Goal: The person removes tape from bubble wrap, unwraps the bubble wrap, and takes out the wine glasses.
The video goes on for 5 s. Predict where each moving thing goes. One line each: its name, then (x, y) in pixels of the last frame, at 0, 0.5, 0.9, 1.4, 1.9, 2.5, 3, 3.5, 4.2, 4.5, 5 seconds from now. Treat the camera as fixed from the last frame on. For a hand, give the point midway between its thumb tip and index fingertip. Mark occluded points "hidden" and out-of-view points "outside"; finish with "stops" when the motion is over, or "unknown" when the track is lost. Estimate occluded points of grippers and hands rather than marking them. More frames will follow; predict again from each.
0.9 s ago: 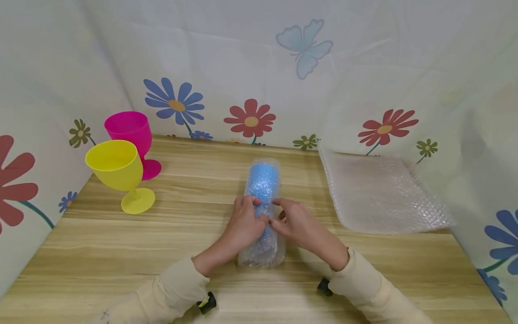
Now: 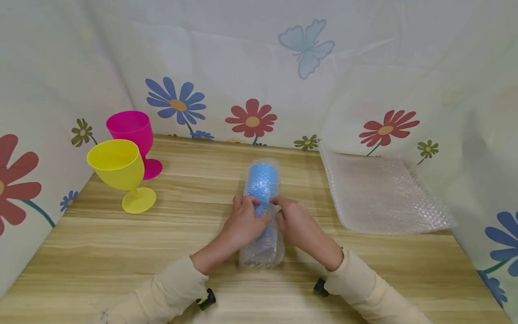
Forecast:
blue plastic wine glass: (262, 194) (259, 194) (259, 193) (260, 194) (258, 194) (258, 195) (255, 207) stops
clear bubble wrap sheet: (262, 219) (261, 219) (262, 219) (264, 219) (261, 218) (259, 221) (256, 232) stops
left hand: (259, 207) (252, 205) (253, 194) (261, 192) (258, 187) (254, 184) (252, 187) (253, 186) (257, 187) stops
right hand: (270, 205) (280, 204) (285, 209) (279, 208) (275, 202) (270, 190) (267, 199) (265, 193) (268, 195) (268, 194) (266, 190)

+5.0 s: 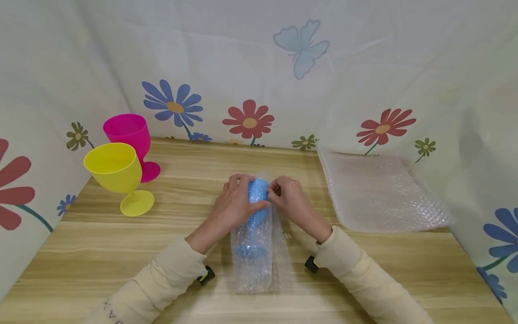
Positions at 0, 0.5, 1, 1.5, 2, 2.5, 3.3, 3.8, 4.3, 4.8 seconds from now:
blue plastic wine glass: (256, 210) (256, 208) (255, 208) (250, 203) (249, 203) (249, 202) (239, 202) (235, 201) (232, 201) (226, 202)
clear bubble wrap sheet: (258, 234) (258, 234) (255, 234) (243, 234) (250, 235) (251, 235) (249, 234) (247, 234) stops
left hand: (256, 190) (256, 192) (253, 190) (249, 193) (248, 193) (246, 196) (245, 198) (237, 198) (237, 201) (227, 200)
right hand: (264, 190) (262, 188) (266, 183) (268, 184) (271, 209) (257, 218) (258, 212) (261, 215) stops

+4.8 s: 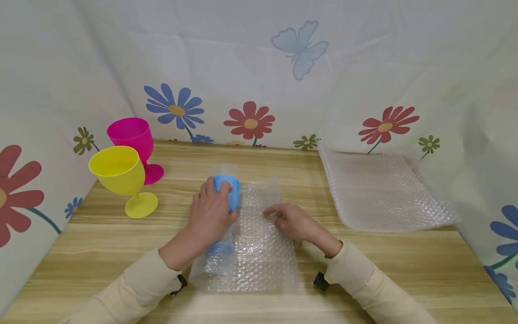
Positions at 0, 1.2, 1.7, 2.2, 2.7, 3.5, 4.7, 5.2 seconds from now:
blue plastic wine glass: (227, 202) (223, 203) (222, 205) (215, 206) (211, 207) (206, 207) stops
left hand: (229, 201) (224, 198) (227, 201) (215, 200) (207, 201) (199, 203) (198, 197) (200, 188)
right hand: (264, 216) (275, 219) (281, 220) (283, 216) (288, 217) stops

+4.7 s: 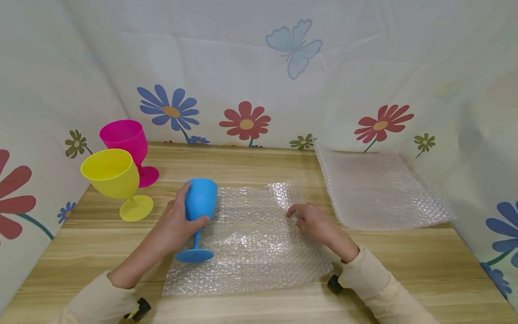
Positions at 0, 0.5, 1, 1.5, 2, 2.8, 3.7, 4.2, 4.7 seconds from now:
blue plastic wine glass: (200, 209) (200, 209) (198, 209) (197, 209) (194, 208) (199, 202) (196, 190) (194, 178) (190, 168)
left hand: (194, 199) (195, 190) (192, 191) (188, 192) (184, 194) (192, 190) (185, 175) (183, 166) (179, 159)

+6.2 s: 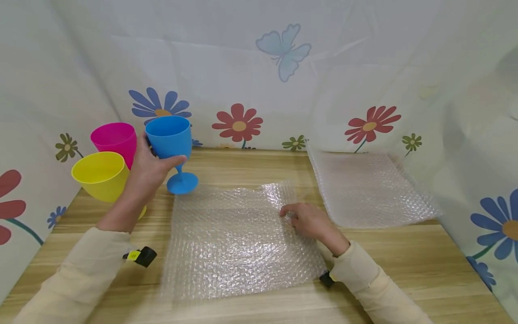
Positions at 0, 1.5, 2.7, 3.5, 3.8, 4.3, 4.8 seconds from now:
clear bubble wrap sheet: (240, 240) (240, 240) (240, 240) (241, 240) (244, 240) (251, 241) (269, 229)
right hand: (282, 217) (282, 216) (282, 216) (281, 216) (284, 216) (289, 209) (303, 198)

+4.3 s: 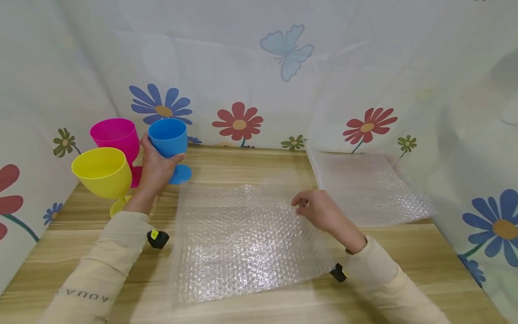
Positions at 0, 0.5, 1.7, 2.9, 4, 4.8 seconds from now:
clear bubble wrap sheet: (251, 238) (269, 226) (306, 197) (368, 166) (374, 181) (369, 185)
right hand: (289, 207) (303, 196) (346, 172) (399, 149) (402, 164) (392, 166)

